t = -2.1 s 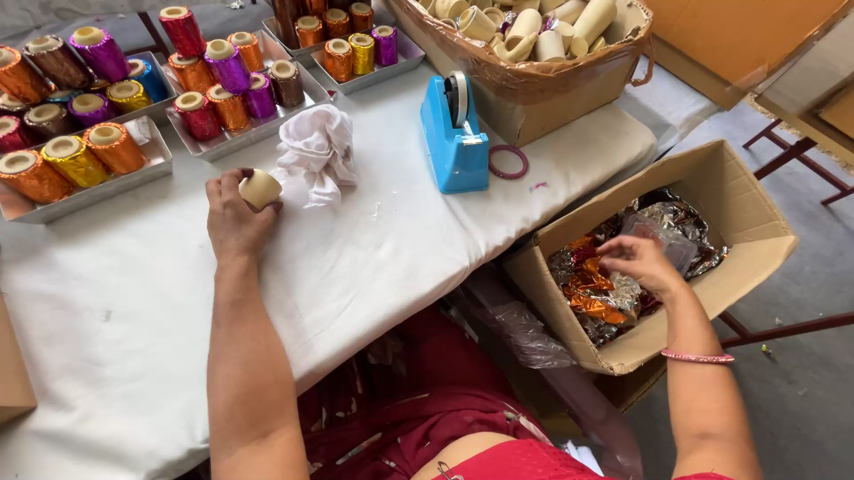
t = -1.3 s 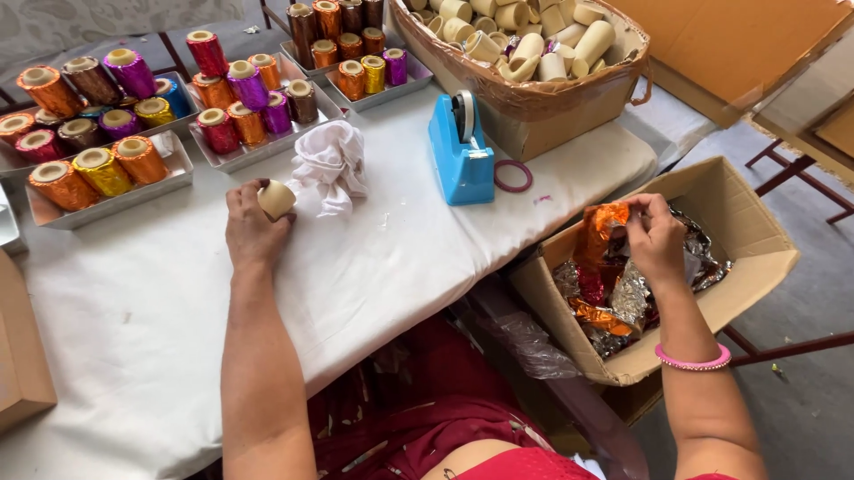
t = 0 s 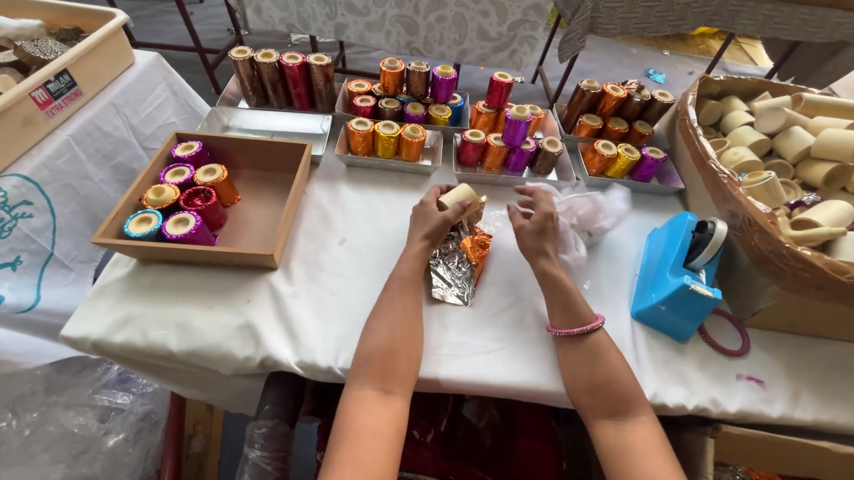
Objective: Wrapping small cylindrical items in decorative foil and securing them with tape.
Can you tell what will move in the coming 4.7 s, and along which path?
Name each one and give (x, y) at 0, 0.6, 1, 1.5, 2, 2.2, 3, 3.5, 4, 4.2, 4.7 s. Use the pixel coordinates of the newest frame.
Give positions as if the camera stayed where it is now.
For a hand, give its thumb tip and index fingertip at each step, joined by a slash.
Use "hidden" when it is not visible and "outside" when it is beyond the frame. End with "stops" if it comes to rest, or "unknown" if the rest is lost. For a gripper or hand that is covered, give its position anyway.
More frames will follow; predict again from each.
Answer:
cream cylindrical tube: (459, 199) (453, 204) (462, 222) (510, 190) (494, 215) (497, 203) (478, 238) (480, 236) (481, 257) stops
orange and silver foil sheet: (459, 264) (463, 241) (460, 246) (471, 231) (478, 243) (476, 241) (478, 222) (483, 226) (477, 229) stops
left hand: (467, 202)/(454, 190) (468, 217)/(447, 188) (462, 244)/(456, 199) (468, 263)/(446, 202) (474, 268)/(452, 208) (477, 269)/(455, 207) (472, 266)/(469, 204) (487, 263)/(481, 222) (484, 233)/(477, 237) (484, 236)/(483, 219) (485, 235)/(477, 222)
right hand: (507, 206)/(516, 188) (474, 226)/(495, 222) (472, 235)/(462, 199) (502, 209)/(525, 177) (492, 228)/(508, 207) (493, 221)/(516, 191) (494, 252)/(484, 223) (518, 237)/(517, 221) (510, 230)/(523, 219) (516, 238)/(525, 224) (516, 235)/(519, 228)

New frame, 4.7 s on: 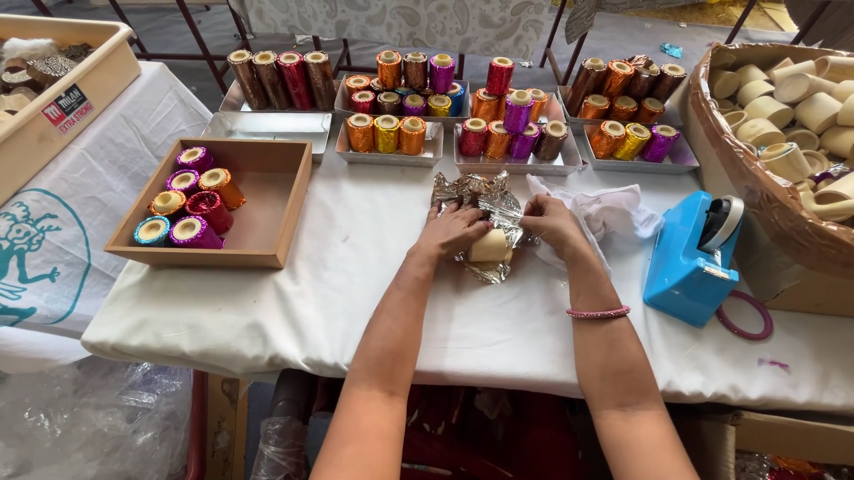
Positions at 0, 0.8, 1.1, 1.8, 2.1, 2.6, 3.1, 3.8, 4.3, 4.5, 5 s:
left hand: (489, 224)/(481, 212) (494, 229)/(482, 212) (495, 257)/(491, 230) (485, 220)/(478, 222) (477, 231)/(476, 218) (482, 217)/(474, 220) (476, 213)/(472, 218) (463, 208)/(455, 214) (473, 233)/(468, 221) (465, 243)/(471, 219) (464, 244)/(469, 219)
right hand: (521, 223)/(524, 216) (526, 211)/(528, 201) (504, 258)/(506, 243) (504, 240)/(504, 233) (499, 248)/(501, 227) (482, 225)/(498, 214) (474, 252)/(475, 222) (475, 253)/(474, 225) (473, 251)/(476, 222) (477, 251)/(480, 215) (476, 247)/(482, 216)

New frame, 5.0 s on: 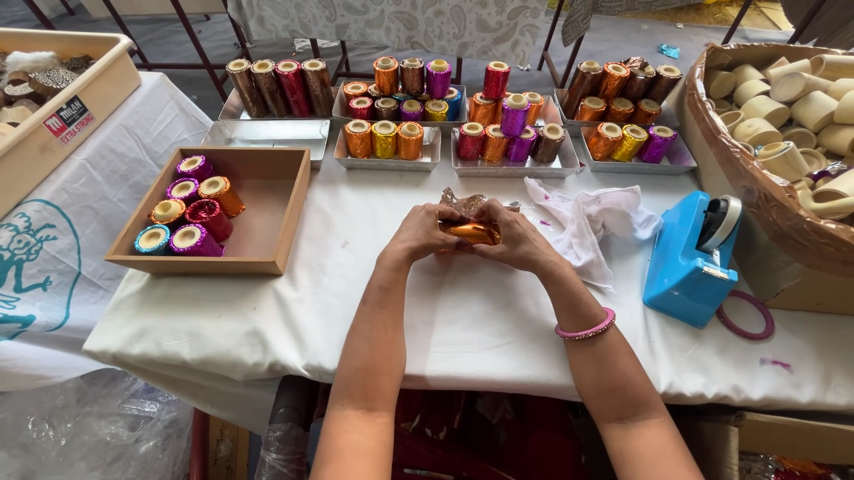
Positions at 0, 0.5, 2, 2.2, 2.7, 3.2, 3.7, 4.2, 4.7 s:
orange and silver foil sheet: (471, 225) (470, 224) (473, 234) (475, 235) (475, 237) (477, 238) (478, 243) (473, 238) (476, 234)
left hand: (460, 246)/(465, 221) (466, 242)/(463, 222) (473, 241)/(464, 233) (472, 231)/(463, 224) (476, 237)/(461, 229) (472, 230)/(460, 233) (475, 237)/(461, 230) (471, 227)/(456, 228) (468, 235)/(469, 223)
right hand: (472, 250)/(477, 218) (474, 257)/(471, 223) (477, 252)/(477, 228) (478, 244)/(476, 221) (478, 243)/(476, 224) (477, 245)/(472, 224) (478, 241)/(477, 236) (474, 260)/(474, 224) (479, 236)/(479, 223)

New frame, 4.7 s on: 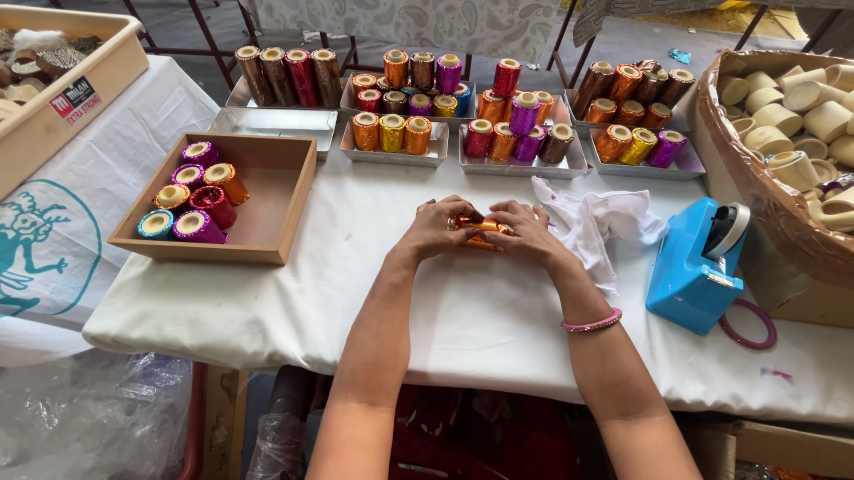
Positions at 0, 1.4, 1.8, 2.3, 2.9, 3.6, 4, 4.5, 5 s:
orange and silver foil sheet: (483, 233) (482, 215) (482, 212) (479, 221) (476, 222) (468, 223) (467, 220) (471, 216) (475, 216)
left hand: (476, 234)/(477, 222) (483, 236)/(475, 201) (465, 216)/(473, 196) (476, 235)/(471, 212) (471, 232)/(466, 214) (458, 224)/(464, 208) (450, 204)/(439, 212) (467, 220)/(460, 223) (466, 221)/(461, 222)
right hand: (486, 235)/(487, 222) (488, 238)/(487, 196) (488, 223)/(486, 197) (489, 230)/(482, 209) (491, 215)/(487, 209) (481, 230)/(477, 213) (481, 228)/(481, 212) stops

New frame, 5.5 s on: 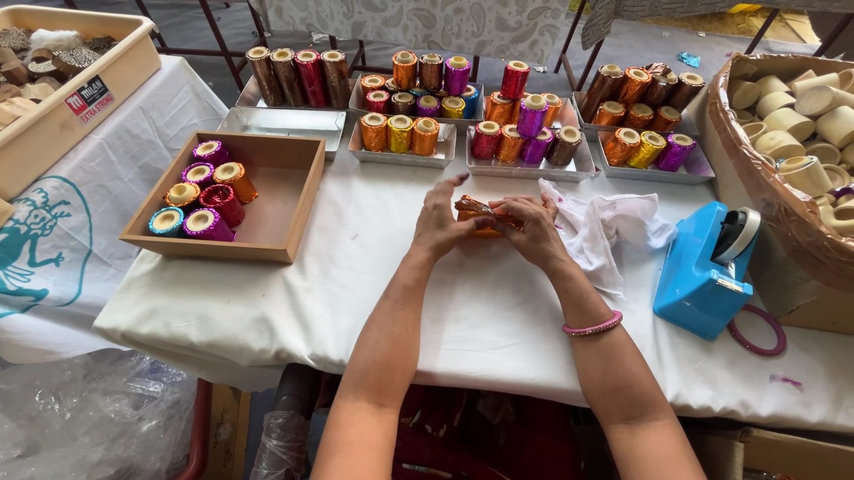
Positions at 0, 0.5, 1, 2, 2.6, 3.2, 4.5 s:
left hand: (492, 219)/(464, 174) (475, 220)/(481, 211) (473, 221)/(480, 212) (485, 227)/(487, 207) (480, 225)/(481, 217) stops

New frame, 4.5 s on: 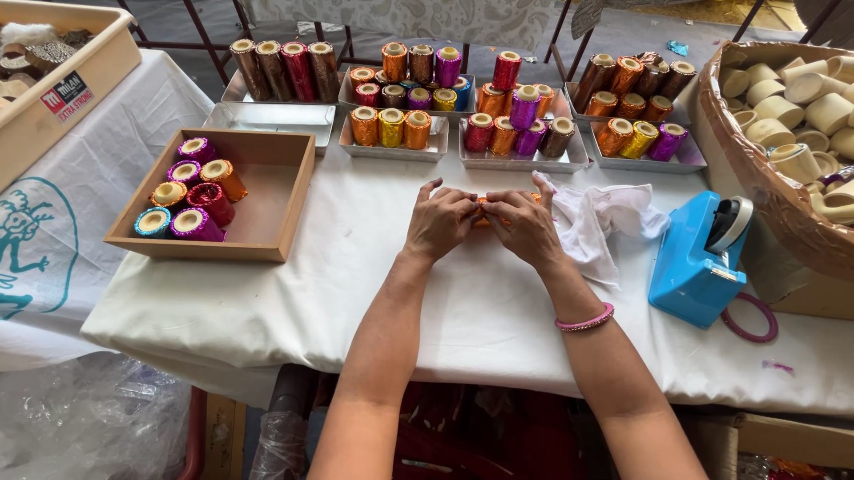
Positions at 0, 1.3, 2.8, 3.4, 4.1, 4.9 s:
orange and silver foil sheet: (483, 211) (503, 207) (479, 204) (485, 200) (479, 203) (484, 173)
left hand: (476, 213)/(475, 208) (483, 221)/(480, 206) (482, 219)/(472, 203) (477, 216)/(467, 204) (473, 213)/(470, 198) (476, 186)/(436, 147)
right hand: (489, 218)/(484, 209) (741, 258)/(734, 262) (482, 190)/(483, 173) (477, 200)/(497, 181) (481, 219)/(477, 191) (475, 202)/(499, 169)

